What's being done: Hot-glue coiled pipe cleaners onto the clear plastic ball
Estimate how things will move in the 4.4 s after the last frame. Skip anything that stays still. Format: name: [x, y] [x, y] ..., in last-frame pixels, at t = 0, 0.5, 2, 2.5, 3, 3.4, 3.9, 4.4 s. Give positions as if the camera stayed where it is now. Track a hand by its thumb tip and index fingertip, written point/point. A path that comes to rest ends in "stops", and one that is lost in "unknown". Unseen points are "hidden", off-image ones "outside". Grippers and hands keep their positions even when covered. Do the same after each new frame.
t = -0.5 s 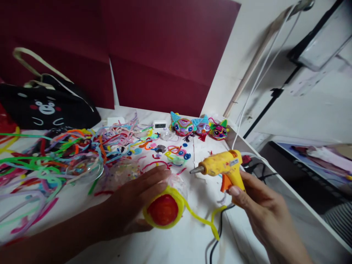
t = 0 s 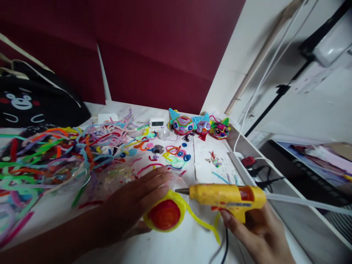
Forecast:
yellow hot glue gun: [227, 198] [222, 201] [221, 204] [224, 199] [214, 185] [206, 194] [207, 200] [209, 209]
clear plastic ball with red and yellow pipe cleaner coil: [166, 205] [166, 206] [167, 211] [164, 207] [160, 205] [164, 213] [166, 248] [162, 246]
left hand: [158, 219]/[169, 190] [161, 217]/[171, 190] [158, 230]/[172, 198] [153, 220]/[167, 193] [160, 217]/[166, 185] [162, 230]/[169, 192] [162, 263]/[168, 220] outside/[162, 217]
right hand: [224, 210]/[228, 201] [222, 214]/[226, 198] [220, 221]/[219, 202] [224, 211]/[224, 194] [217, 195]/[220, 178] [213, 201]/[210, 184] [186, 258]/[173, 225] [177, 244]/[165, 226]

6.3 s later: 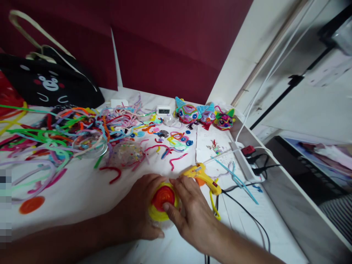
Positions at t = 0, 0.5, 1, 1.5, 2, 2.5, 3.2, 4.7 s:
yellow hot glue gun: [200, 175] [200, 175] [200, 175] [200, 175] [200, 175] [200, 175] [205, 165] [199, 202]
clear plastic ball with red and yellow pipe cleaner coil: [163, 202] [162, 196] [161, 194] [161, 194] [162, 195] [162, 195] [162, 194] [151, 189]
left hand: [159, 232]/[168, 182] [159, 224]/[165, 182] [159, 215]/[162, 178] [162, 227]/[161, 173] [160, 228]/[165, 167] [160, 233]/[165, 171] [157, 216]/[166, 171] [158, 198]/[152, 165]
right hand: [166, 204]/[165, 187] [181, 202]/[178, 183] [191, 210]/[183, 190] [196, 206]/[191, 187] [216, 187]/[213, 176] [211, 184]/[208, 177] [215, 177]/[215, 181] [207, 215]/[206, 200]

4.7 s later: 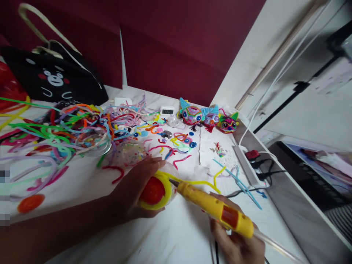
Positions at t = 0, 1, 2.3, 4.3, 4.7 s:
yellow hot glue gun: [213, 208] [202, 219] [206, 219] hidden [210, 222]
left hand: [162, 201]/[159, 166] [161, 202]/[164, 171] [162, 204]/[165, 175] [163, 208]/[166, 178] [163, 205]/[163, 171]
right hand: [212, 220]/[213, 204] [202, 223]/[194, 205] [202, 221]/[200, 218] unknown

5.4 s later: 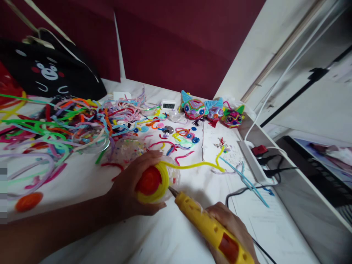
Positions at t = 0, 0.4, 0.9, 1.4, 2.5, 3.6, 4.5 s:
yellow hot glue gun: [212, 229] [212, 227] [208, 195] [204, 189] [208, 193] stops
clear plastic ball with red and yellow pipe cleaner coil: [157, 182] [156, 180] [151, 164] [155, 178] [154, 179] [152, 171] [149, 186]
left hand: [163, 199]/[159, 160] [162, 196]/[158, 157] [159, 180]/[151, 144] [161, 192]/[157, 159] [159, 190]/[156, 156] [160, 182]/[153, 154] [158, 193]/[150, 170]
right hand: [205, 224]/[206, 231] [204, 229]/[203, 222] [205, 206]/[206, 209] [217, 194]/[212, 194] [178, 196]/[169, 180] [169, 191]/[162, 176] [165, 207]/[159, 186]

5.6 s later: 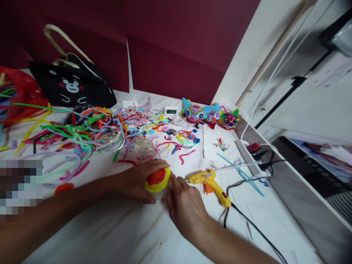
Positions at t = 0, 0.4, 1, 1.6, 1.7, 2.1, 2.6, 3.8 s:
yellow hot glue gun: [209, 183] [209, 183] [209, 183] [209, 183] [209, 183] [209, 183] [205, 179] [255, 165]
clear plastic ball with red and yellow pipe cleaner coil: [157, 181] [161, 182] [162, 183] [161, 182] [161, 182] [158, 169] [157, 172] [152, 166]
left hand: [155, 201]/[170, 169] [159, 200]/[170, 166] [161, 211]/[173, 172] [155, 203]/[172, 176] [155, 202]/[172, 176] [159, 184]/[167, 152] [160, 186]/[161, 154] [157, 178]/[154, 147]
right hand: [171, 192]/[167, 180] [174, 193]/[169, 183] [174, 193]/[168, 186] [172, 195]/[168, 182] [173, 196]/[168, 183] [219, 172]/[211, 169] [213, 187]/[210, 183] [250, 185]/[247, 169]

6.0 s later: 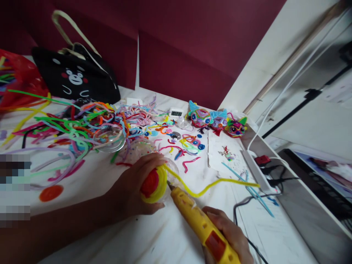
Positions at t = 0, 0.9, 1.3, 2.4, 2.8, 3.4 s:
yellow hot glue gun: [202, 226] [199, 230] [199, 230] [201, 227] [196, 231] [222, 204]
clear plastic ball with red and yellow pipe cleaner coil: [157, 183] [156, 179] [157, 179] [157, 184] [157, 179] [154, 172]
left hand: [160, 195]/[165, 161] [157, 193]/[161, 158] [157, 194]/[161, 157] [158, 201]/[164, 162] [159, 194]/[161, 158] [157, 186]/[157, 153]
right hand: [203, 234]/[201, 218] [201, 235]/[197, 222] [201, 233]/[195, 224] [203, 230]/[196, 221] [202, 234]/[191, 228] [213, 214]/[216, 209]

